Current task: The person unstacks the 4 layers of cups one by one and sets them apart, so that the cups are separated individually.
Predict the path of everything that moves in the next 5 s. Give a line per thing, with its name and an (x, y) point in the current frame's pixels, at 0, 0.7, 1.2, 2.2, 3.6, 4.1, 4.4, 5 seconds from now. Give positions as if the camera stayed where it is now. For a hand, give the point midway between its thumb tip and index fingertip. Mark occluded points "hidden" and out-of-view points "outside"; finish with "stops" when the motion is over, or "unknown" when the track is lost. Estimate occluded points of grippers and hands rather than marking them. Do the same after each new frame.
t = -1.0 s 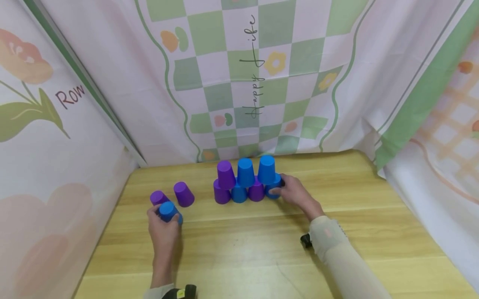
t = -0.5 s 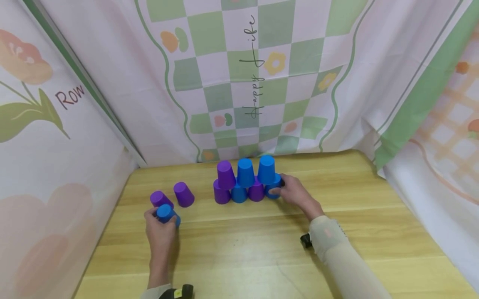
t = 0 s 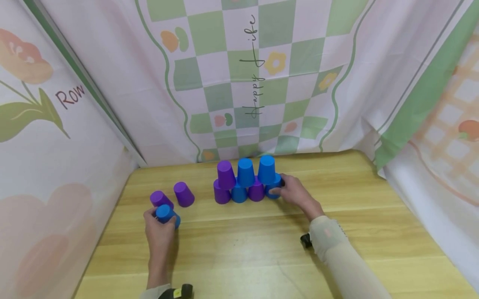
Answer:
left hand: (175, 213) (171, 207) (171, 200) (205, 187) (230, 171) (233, 167) stops

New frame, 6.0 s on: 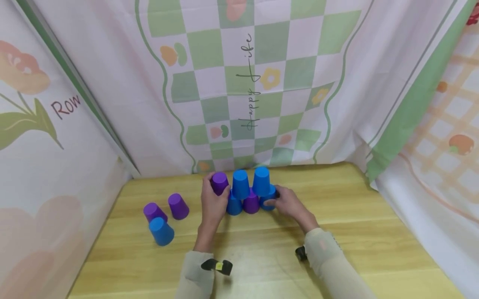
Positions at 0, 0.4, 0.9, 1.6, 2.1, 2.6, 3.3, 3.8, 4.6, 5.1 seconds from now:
purple plastic cup: (219, 184) (220, 184) (218, 184) (215, 183) (211, 188) (207, 190) (197, 194) (191, 198) (184, 206) (182, 211)
left hand: (232, 179) (232, 179) (231, 179) (228, 179) (224, 182) (219, 185) (209, 189) (203, 193) (196, 201) (194, 207)

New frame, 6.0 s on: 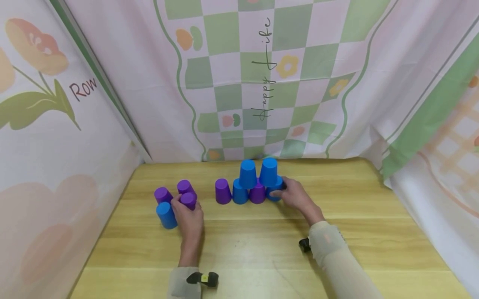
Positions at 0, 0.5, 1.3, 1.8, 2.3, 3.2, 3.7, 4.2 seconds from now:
left hand: (199, 199) (198, 199) (196, 192) (195, 187) (200, 183) (237, 172) (250, 169) (256, 166)

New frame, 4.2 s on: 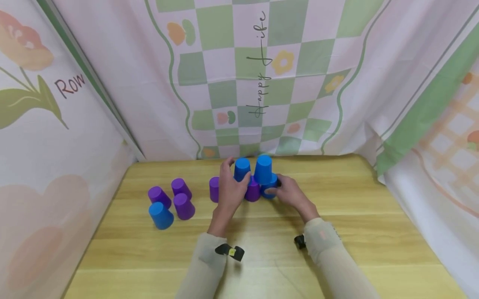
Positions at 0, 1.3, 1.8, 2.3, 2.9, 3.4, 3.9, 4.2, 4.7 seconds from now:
blue plastic cup: (242, 170) (242, 170) (241, 170) (237, 170) (232, 171) (226, 174) (212, 175) (204, 175) (188, 176)
left hand: (251, 164) (252, 165) (253, 165) (249, 166) (243, 167) (237, 170) (223, 170) (214, 169) (197, 171)

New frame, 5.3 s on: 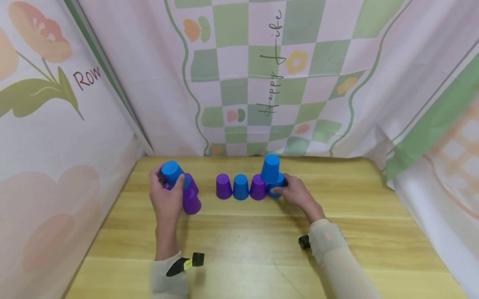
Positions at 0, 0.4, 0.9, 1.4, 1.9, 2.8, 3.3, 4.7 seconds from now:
blue plastic cup: (174, 174) (165, 176) (152, 178) (132, 184) (126, 190) (138, 196) (143, 197) (146, 198)
left hand: (184, 170) (174, 172) (160, 174) (139, 179) (134, 185) (147, 192) (152, 194) (139, 180)

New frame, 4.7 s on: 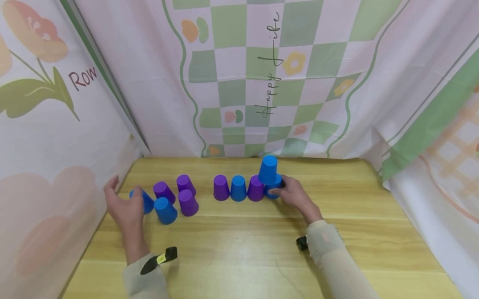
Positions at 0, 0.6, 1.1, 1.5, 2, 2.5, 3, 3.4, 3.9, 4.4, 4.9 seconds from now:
left hand: (136, 181) (154, 172) (175, 171) (191, 170) (205, 170) (232, 174) (245, 174) (258, 170) (275, 164) (279, 162) (282, 163)

